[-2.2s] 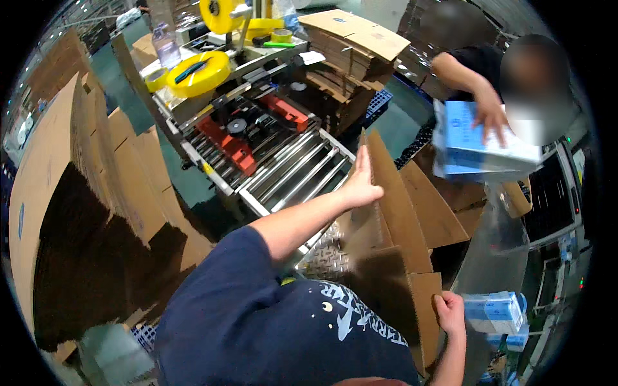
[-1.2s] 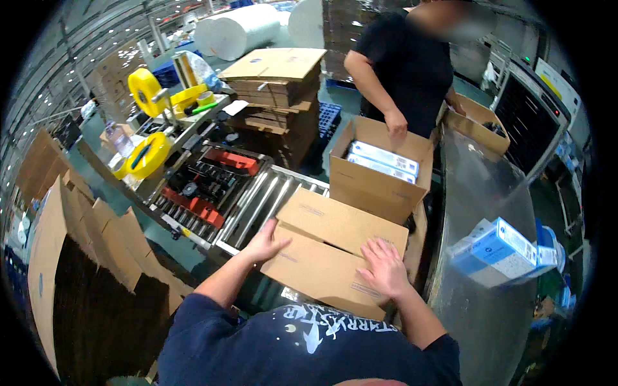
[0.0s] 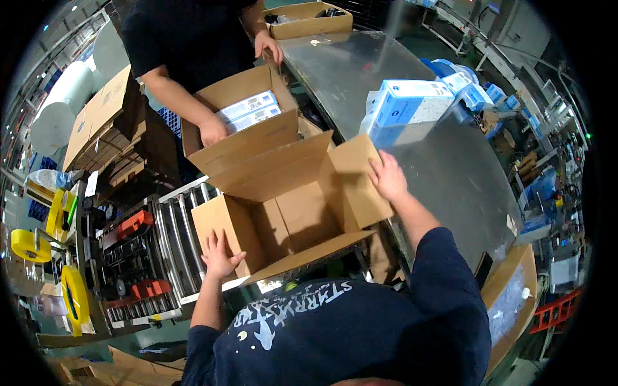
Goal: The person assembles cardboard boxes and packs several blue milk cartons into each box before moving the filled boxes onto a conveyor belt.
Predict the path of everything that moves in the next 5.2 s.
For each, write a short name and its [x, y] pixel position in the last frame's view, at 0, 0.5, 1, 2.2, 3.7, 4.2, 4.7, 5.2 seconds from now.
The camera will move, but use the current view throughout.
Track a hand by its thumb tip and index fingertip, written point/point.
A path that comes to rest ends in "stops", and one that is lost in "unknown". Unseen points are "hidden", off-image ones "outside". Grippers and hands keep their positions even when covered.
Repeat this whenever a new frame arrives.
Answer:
brown cardboard box: [288, 212] [294, 225] [296, 210] stops
blue and white carton: [410, 101] [410, 101] [393, 129] [383, 111] [385, 105] [305, 200] [292, 192] [292, 192]
blue and white carton: [454, 87] [454, 87] [454, 87] [454, 87] [402, 168] [318, 220] [310, 211] [310, 211]
blue and white carton: [477, 97] [477, 97] [477, 97] [425, 107] [415, 195] [327, 240] [315, 238] [315, 238]
small clear plastic packet: hidden hidden hidden hidden hidden hidden [499, 247] [436, 194]
left hand: [241, 256]/[220, 233] [264, 276]/[249, 252] [391, 152]/[397, 121] [386, 101]/[381, 88] [265, 175]/[275, 143] [302, 204]/[307, 179] [283, 252]/[273, 233] [353, 230]/[348, 225]
right hand: [371, 176]/[370, 159] [364, 186]/[357, 173] [402, 116]/[393, 96] [426, 103]/[429, 110] [416, 231]/[407, 216] [443, 220]/[441, 209] [487, 248]/[494, 248] [448, 190]/[445, 192]

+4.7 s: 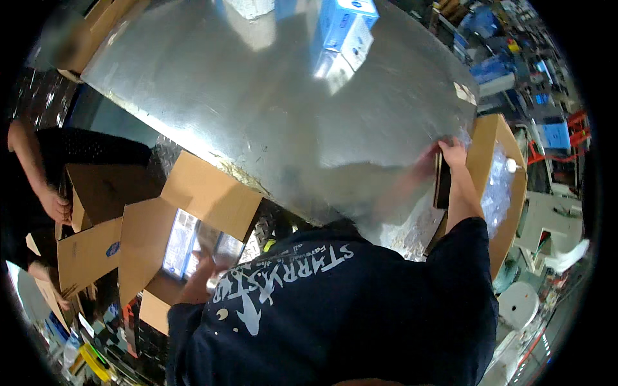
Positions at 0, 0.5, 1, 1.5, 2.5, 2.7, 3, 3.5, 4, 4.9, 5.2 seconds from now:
brown cardboard box: [193, 241] [193, 241] [193, 241] [193, 241] [193, 241] [193, 241] [193, 241] [193, 241] [193, 241] [195, 267] [181, 289]
blue and white carton: [346, 21] [346, 21] [346, 21] [351, 11] [226, 69] [226, 69] [226, 69] [240, 159] [139, 293] [154, 305] [154, 305]
blue and white carton: hidden hidden outside outside [219, 3] [239, 23] [239, 23] [292, 127] [182, 320] [175, 320] [175, 320]
blue and white carton: hidden hidden outside outside outside outside outside [340, 92] [227, 323] [231, 280] hidden
small clear plastic packet: [458, 138] [329, 140] [198, 226] [197, 231] hidden hidden hidden hidden hidden hidden hidden
left hand: [226, 260]/[209, 246] [252, 240]/[247, 232] [210, 238]/[210, 238] [206, 235]/[196, 233] [219, 115]/[202, 101] [221, 108]/[206, 94] [206, 113]/[198, 96] [254, 193]/[234, 147] [135, 287]/[130, 271] [223, 323]/[213, 301] [205, 306]/[180, 280]
right hand: [441, 144]/[452, 139] [345, 126]/[341, 130] [275, 155]/[270, 144] [371, 27]/outside [257, 29]/[249, 17] outside [259, 13]/outside [357, 84]/[342, 91] [304, 306]/[274, 295] [275, 177]/[276, 176] [228, 253]/[228, 246]

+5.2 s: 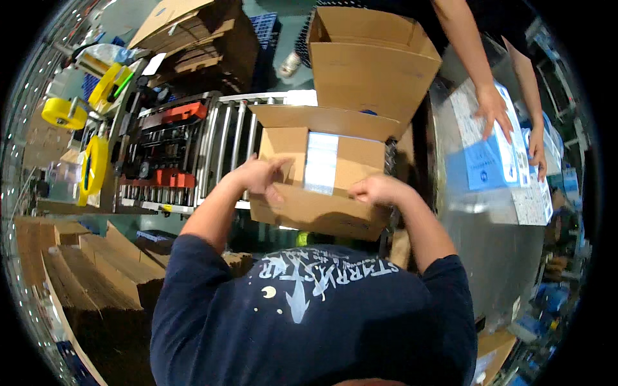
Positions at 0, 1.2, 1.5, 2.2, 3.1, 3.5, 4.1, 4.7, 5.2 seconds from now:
brown cardboard box: [323, 174] [148, 140] [129, 143] [129, 177] hidden hidden hidden hidden hidden
brown cardboard box: hidden hidden hidden [85, 350] [98, 376] hidden [284, 219] [267, 193] [285, 214]
left hand: [280, 202]/[288, 166] [185, 133]/[174, 123] [188, 145]/[171, 134] [166, 247]/[155, 231] [89, 349]/[81, 346] unknown
right hand: [358, 203]/[357, 200] [221, 120]/[239, 108] [190, 120]/[207, 104] [359, 212]/[361, 211] [370, 221]/[371, 217] [332, 207]/[317, 180] [376, 247]/[358, 220] [329, 223]/[317, 192] [312, 195]/[312, 174]

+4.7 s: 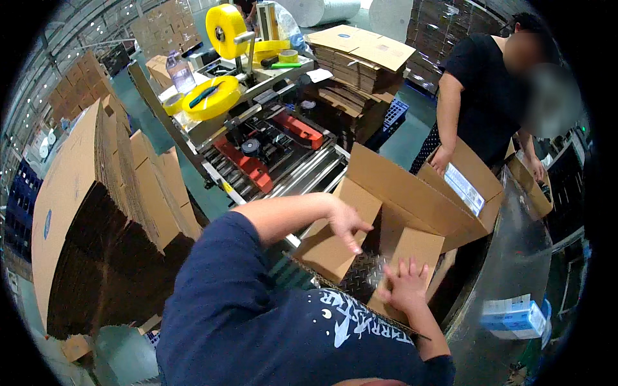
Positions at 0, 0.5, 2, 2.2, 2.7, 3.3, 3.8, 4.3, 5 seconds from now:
brown cardboard box: [377, 241] [377, 264] [381, 277] [393, 289] [391, 289] [426, 277] stops
blue and white carton: hidden hidden [545, 340] [545, 340] [545, 340] [545, 340] [545, 340] [545, 340] [533, 344]
left hand: [353, 254]/[365, 229] [337, 237]/[342, 207] [321, 252]/[332, 223] [343, 281]/[346, 248] [346, 278]/[356, 263] [446, 330]/[466, 315] [453, 327]/[469, 315] [452, 329]/[465, 323] [451, 329]/[464, 322]
right hand: [388, 292]/[394, 265] [409, 263]/[415, 250] [400, 321]/[414, 318] [455, 321]/[453, 323] [503, 311]/[509, 309] [483, 345]/[499, 326] [504, 313]/[525, 295] [501, 343]/[519, 332] [523, 346]/[535, 345]

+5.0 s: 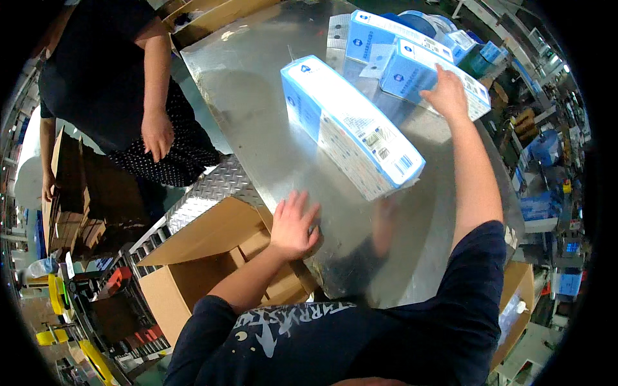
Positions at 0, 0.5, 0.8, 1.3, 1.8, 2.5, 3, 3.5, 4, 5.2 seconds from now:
blue and white carton: [350, 125] [350, 125] [350, 125] [310, 147] [313, 210] [203, 328] [228, 269] [239, 288] stops
blue and white carton: [435, 79] [381, 80] [367, 94] [367, 94] [365, 200] [297, 341] [242, 298] [251, 314] stops
blue and white carton: [396, 37] [396, 37] [382, 56] [410, 94] [416, 244] outside [262, 304] hidden hidden hidden
blue and white carton: hidden [391, 69] [391, 69] [391, 69] [391, 69] [391, 69] [391, 69] [391, 69] [392, 96] [342, 106]
blue and white carton: hidden hidden hidden hidden hidden hidden hidden hidden [434, 45] [409, 63]
left hand: [315, 230]/[316, 205] [314, 232]/[317, 207] [317, 233]/[318, 209] [299, 180]/[284, 163] [314, 239]/[314, 198] [153, 342]/[125, 268] [230, 275]/[223, 257] [270, 233]/[269, 232] [312, 188]/[303, 159] [310, 185]/[301, 158]
right hand: [425, 92]/[439, 67] [389, 85]/[398, 61] [395, 67]/[406, 44] [378, 110]/[385, 84] [422, 200]/[411, 188] [366, 316]/[373, 286] [321, 331]/[314, 305] [417, 160]/[424, 128] [415, 103]/[423, 84] [401, 70]/[412, 54]

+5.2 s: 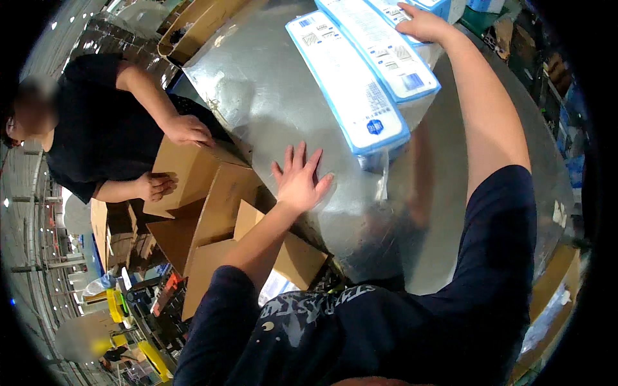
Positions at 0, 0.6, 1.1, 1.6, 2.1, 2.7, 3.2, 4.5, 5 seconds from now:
brown cardboard box: [253, 265] [253, 265] [253, 265] [253, 265] [253, 265] [253, 265] [263, 289] [283, 285] [244, 267]
blue and white carton: [346, 87] [357, 190] [139, 313] [242, 269] [233, 283] [233, 283] [233, 283] [239, 286] hidden
blue and white carton: [381, 48] [414, 178] [189, 325] [267, 288] [256, 294] [256, 294] [256, 294] [252, 294] hidden
blue and white carton: [406, 19] [464, 205] outside [284, 313] [277, 312] [277, 312] [277, 312] hidden hidden
small clear plastic packet: hidden hidden hidden hidden [542, 252] [428, 240] [245, 298] hidden hidden
left hand: [329, 179]/[316, 151] [346, 238]/[343, 194] [116, 342]/[113, 294] [265, 308]/[243, 282] [246, 281]/[239, 260] [379, 282]/[382, 250] [247, 303]/[243, 291] [258, 319]/[236, 308] [193, 279]/[185, 273]
right hand: [399, 29]/[408, 7] [483, 186]/[458, 181] [317, 361]/[299, 327] [305, 366]/[292, 344] [533, 264]/[542, 260] [433, 253]/[435, 239] [299, 303]/[306, 295] [251, 250]/[264, 243] [254, 269]/[261, 251]

